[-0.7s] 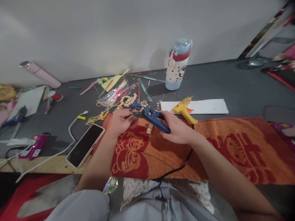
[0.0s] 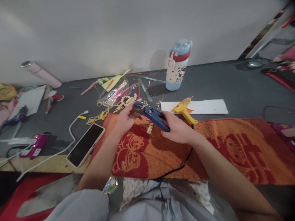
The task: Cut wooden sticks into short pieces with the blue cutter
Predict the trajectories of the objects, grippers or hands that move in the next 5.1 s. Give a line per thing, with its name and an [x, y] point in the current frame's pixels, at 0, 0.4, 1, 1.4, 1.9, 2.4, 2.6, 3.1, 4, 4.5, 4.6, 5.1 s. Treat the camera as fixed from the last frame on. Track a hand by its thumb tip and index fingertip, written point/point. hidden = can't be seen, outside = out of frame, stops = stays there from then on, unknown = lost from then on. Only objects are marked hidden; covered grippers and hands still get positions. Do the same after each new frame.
left hand: [143, 112]/[144, 105] [142, 115]/[143, 107] [136, 114]/[141, 115] [141, 114]/[137, 121] [140, 112]/[139, 118] [143, 111]/[142, 115] [143, 111]/[141, 115] [141, 112]/[142, 117] [140, 112]/[141, 119] [138, 114]/[141, 119] [137, 115]/[141, 120] [145, 114]/[143, 115]
right hand: [163, 130]/[157, 114] [164, 135]/[155, 119] [162, 131]/[157, 114] [163, 132]/[157, 114] [161, 132]/[157, 114] [159, 128]/[158, 114] [160, 127]/[159, 115] [159, 128]/[159, 114] [161, 127]/[160, 122] [158, 128]/[158, 121] [157, 129]/[158, 120] [159, 130]/[157, 114]

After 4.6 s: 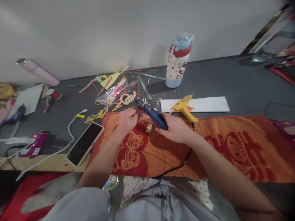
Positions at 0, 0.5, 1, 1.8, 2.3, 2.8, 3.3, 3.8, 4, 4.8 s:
left hand: [136, 113]/[141, 118] [144, 112]/[142, 113] [141, 116]/[141, 110] [141, 112]/[142, 118] [139, 113]/[142, 119] [144, 113]/[144, 113] [143, 114]/[143, 106] [140, 112]/[142, 120] [141, 113]/[141, 122] [142, 113]/[146, 115]
right hand: [156, 128]/[157, 119] [159, 129]/[156, 112] [160, 134]/[155, 117] [161, 130]/[158, 111] [162, 131]/[158, 111] [166, 133]/[158, 115] [166, 135]/[157, 118] [164, 131]/[158, 111] stops

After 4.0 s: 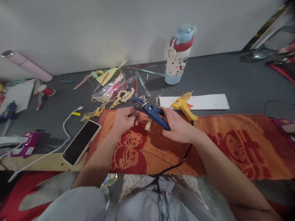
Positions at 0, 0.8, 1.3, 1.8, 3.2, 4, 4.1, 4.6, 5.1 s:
left hand: [139, 111]/[139, 120] [140, 111]/[144, 113] [139, 111]/[144, 111] [137, 113]/[143, 116] [135, 114]/[139, 119] [141, 111]/[141, 109] [141, 112]/[141, 111] [140, 109]/[140, 114] [137, 110]/[138, 119]
right hand: [163, 130]/[156, 109] [163, 129]/[157, 111] [164, 128]/[158, 111] [163, 128]/[158, 110] [162, 126]/[159, 119] [164, 129]/[156, 113] [165, 131]/[156, 113] [164, 128]/[158, 110] [161, 129]/[158, 108]

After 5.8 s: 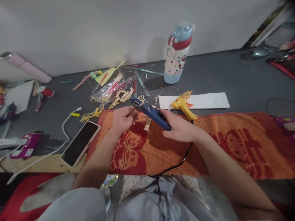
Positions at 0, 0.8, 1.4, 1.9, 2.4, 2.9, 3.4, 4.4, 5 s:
left hand: [137, 109]/[137, 118] [140, 110]/[141, 110] [139, 114]/[141, 104] [139, 113]/[141, 104] [140, 110]/[140, 107] [137, 110]/[137, 120] [138, 109]/[139, 114] [137, 109]/[139, 116] [137, 110]/[137, 118]
right hand: [164, 132]/[154, 112] [164, 131]/[155, 108] [164, 134]/[154, 111] [164, 134]/[154, 113] [163, 132]/[155, 110] [162, 131]/[156, 107] [163, 129]/[155, 109] [160, 126]/[157, 110] [161, 126]/[156, 114]

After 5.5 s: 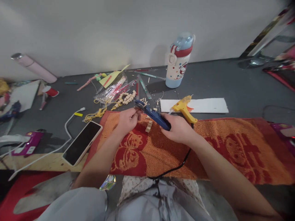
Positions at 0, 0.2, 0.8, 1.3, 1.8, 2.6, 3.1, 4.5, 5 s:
left hand: [138, 112]/[139, 120] [138, 112]/[139, 119] [138, 111]/[138, 119] [141, 111]/[142, 113] [141, 114]/[143, 111] [138, 112]/[138, 120] [141, 112]/[138, 122] [139, 111]/[138, 120] [138, 112]/[138, 118]
right hand: [163, 128]/[159, 121] [163, 128]/[159, 120] [161, 128]/[157, 116] [163, 131]/[156, 111] [165, 134]/[156, 113] [163, 132]/[157, 112] [165, 134]/[155, 111] [162, 128]/[158, 118] [163, 129]/[158, 121]

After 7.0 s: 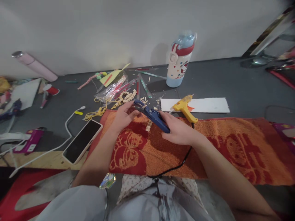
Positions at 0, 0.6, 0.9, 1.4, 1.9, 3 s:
left hand: [140, 112]/[142, 109] [142, 113]/[141, 112] [141, 112]/[141, 112] [141, 113]/[141, 110] [141, 113]/[140, 110] [140, 112]/[139, 118]

